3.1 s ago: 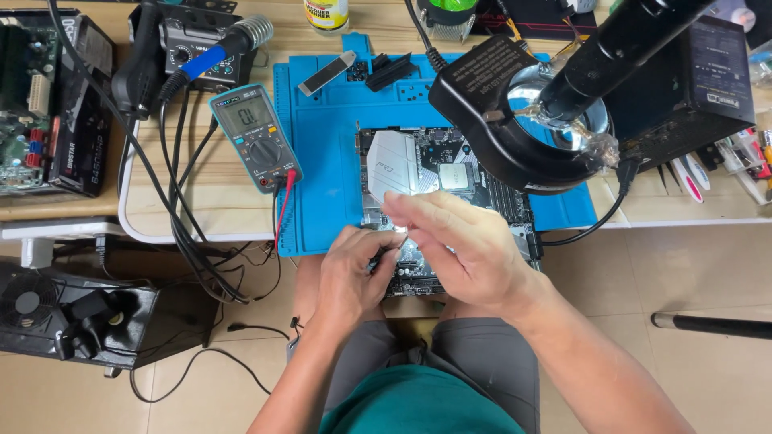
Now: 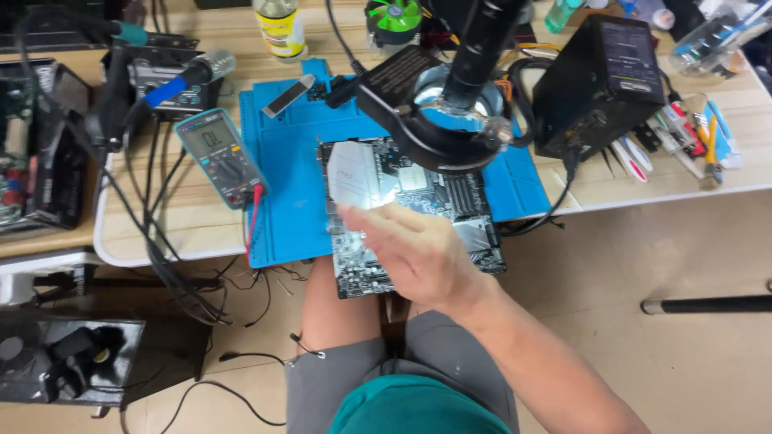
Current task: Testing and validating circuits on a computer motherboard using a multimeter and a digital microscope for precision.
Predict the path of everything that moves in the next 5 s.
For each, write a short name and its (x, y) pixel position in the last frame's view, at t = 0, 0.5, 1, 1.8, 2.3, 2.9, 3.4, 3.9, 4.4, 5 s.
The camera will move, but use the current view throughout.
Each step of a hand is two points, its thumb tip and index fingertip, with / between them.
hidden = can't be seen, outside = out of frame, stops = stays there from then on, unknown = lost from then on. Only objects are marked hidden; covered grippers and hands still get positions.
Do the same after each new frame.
red-handled screwdriver: hidden hidden (482, 261) (608, 169) stops
black multimeter probe with lead: hidden hidden hidden hidden hidden hidden (563, 313) (424, 323) (287, 301) (313, 231)
red multimeter probe with lead: hidden hidden hidden hidden (246, 349) (444, 353) (591, 357) (558, 363) (515, 372) (468, 266)
right hand: (361, 233)/(335, 209) (357, 241)/(332, 212) (491, 258)/(481, 250) (624, 191)/(627, 184) (340, 395)/(327, 320) (564, 385)/(573, 392) (602, 355)/(574, 327) (442, 381)/(436, 370) (544, 388)/(501, 348) (455, 270)/(453, 249)

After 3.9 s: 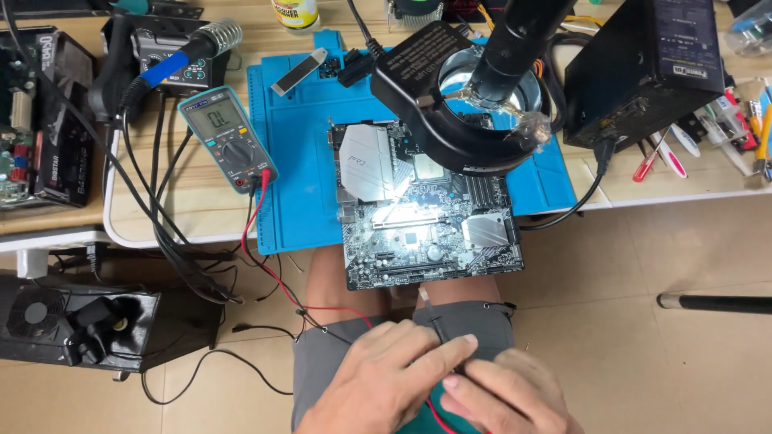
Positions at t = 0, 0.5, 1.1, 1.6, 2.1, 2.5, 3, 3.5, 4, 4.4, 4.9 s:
black multimeter probe with lead: (438, 328) (297, 296) (325, 225) (331, 222) (288, 219) (301, 189) (288, 189) (288, 186) (287, 187) (285, 179) (328, 191)
red multimeter probe with lead: (576, 373) (531, 383) (487, 268) (452, 239) (454, 243) (459, 246) (475, 226) (478, 302) (459, 294) (474, 284) (485, 280)
left hand: (457, 385)/(470, 336) (302, 307)/(304, 267) (347, 226)/(352, 207) (345, 221)/(356, 202) (296, 211)/(309, 205) (321, 191)/(323, 186) (315, 188)/(313, 185) (314, 186)/(313, 184) (311, 189)/(308, 185) (309, 179)/(308, 177) (353, 201)/(332, 179)
right hand: (454, 387)/(449, 378) (563, 404)/(518, 355) (473, 271)/(472, 250) (439, 241)/(439, 229) (441, 246)/(440, 232) (452, 237)/(446, 227) (470, 264)/(463, 230) (453, 292)/(453, 312) (442, 263)/(459, 298) (449, 253)/(459, 277) (463, 263)/(490, 293)

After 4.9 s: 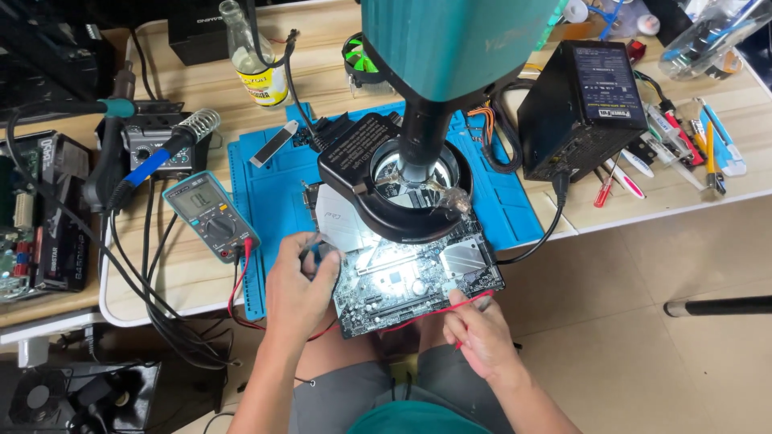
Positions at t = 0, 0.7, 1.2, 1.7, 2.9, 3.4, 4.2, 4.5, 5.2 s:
computer motherboard: (402, 246) (404, 244) (401, 220) stops
black multimeter probe with lead: (312, 250) (323, 258) (325, 237) (322, 238) (311, 246) stops
red multimeter probe with lead: (473, 316) (456, 323) (457, 303) (451, 305) (445, 295) (440, 293) (443, 293) (443, 294) (450, 296)
left hand: (335, 257)/(315, 237) (345, 263)/(324, 251) (344, 238)/(322, 226) (342, 240)/(323, 224) (340, 236)/(315, 216) stops
right hand: (451, 300)/(478, 328) (428, 304)/(445, 327) (421, 283)/(420, 300) (422, 283)/(415, 315) (418, 281)/(408, 307) (413, 282)/(404, 308) (414, 284)/(407, 307) (414, 284)/(406, 306) (419, 281)/(413, 309)

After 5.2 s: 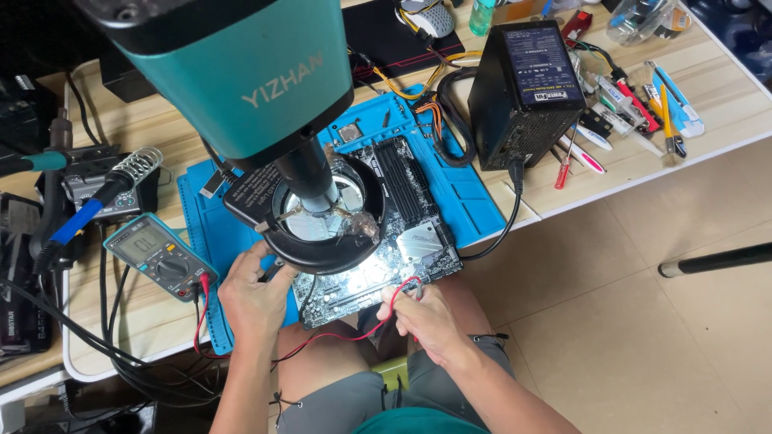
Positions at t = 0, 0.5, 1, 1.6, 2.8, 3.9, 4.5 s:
computer motherboard: (359, 233) (367, 237) (369, 237) (369, 239) (374, 238) (373, 239) (372, 232)
black multimeter probe with lead: (270, 272) (274, 275) (274, 275) (276, 275) (230, 301) (281, 291) (280, 292)
red multimeter probe with lead: (416, 301) (425, 305) (423, 304) (427, 306) (475, 344) (445, 300) (444, 302)
left hand: (297, 256)/(274, 239) (307, 262)/(282, 243) (306, 263)/(284, 244) (305, 268)/(288, 246) (240, 280)/(243, 254) (314, 271)/(298, 249) (304, 266)/(296, 249)
right hand: (384, 291)/(381, 320) (391, 302)/(395, 326) (392, 304)/(390, 325) (394, 304)/(394, 327) (476, 322)/(453, 311) (423, 291)/(420, 308) (419, 279)/(436, 314)

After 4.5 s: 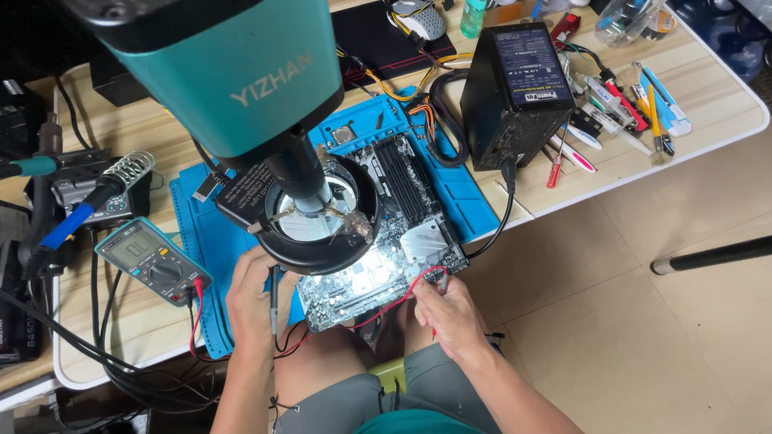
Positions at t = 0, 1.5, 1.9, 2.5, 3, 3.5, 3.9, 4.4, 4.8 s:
black multimeter probe with lead: (274, 294) (269, 293) (266, 290) (258, 292) (245, 290) (221, 287) (214, 285) (228, 262) (235, 260)
red multimeter probe with lead: (438, 301) (434, 285) (429, 284) (436, 294) (449, 346) (418, 353) (409, 362) (400, 384) (406, 392)
left hand: (298, 267)/(289, 251) (293, 256)/(281, 244) (290, 253)/(278, 244) (273, 252)/(280, 257) (251, 282)/(239, 261) (249, 260)/(246, 255) (230, 266)/(236, 260) (245, 255)/(258, 246) (255, 252)/(261, 240)
right hand: (413, 280)/(431, 314) (409, 271)/(412, 287) (403, 271)/(408, 287) (412, 287)/(410, 304) (444, 316)/(423, 315) (410, 356)/(405, 357) (405, 364)/(407, 369) (404, 383)/(396, 379) (400, 379)/(412, 384)

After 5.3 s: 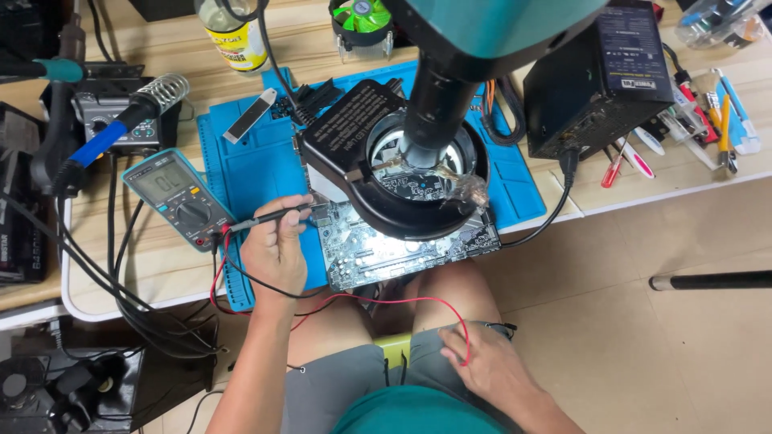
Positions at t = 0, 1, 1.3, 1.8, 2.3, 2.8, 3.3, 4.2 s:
red multimeter probe with lead: (466, 358) (461, 235) (453, 241) (438, 255) (434, 256) stops
right hand: (445, 352)/(444, 338) (437, 233)/(438, 234) (435, 238)/(438, 240) (421, 251)/(419, 252) stops

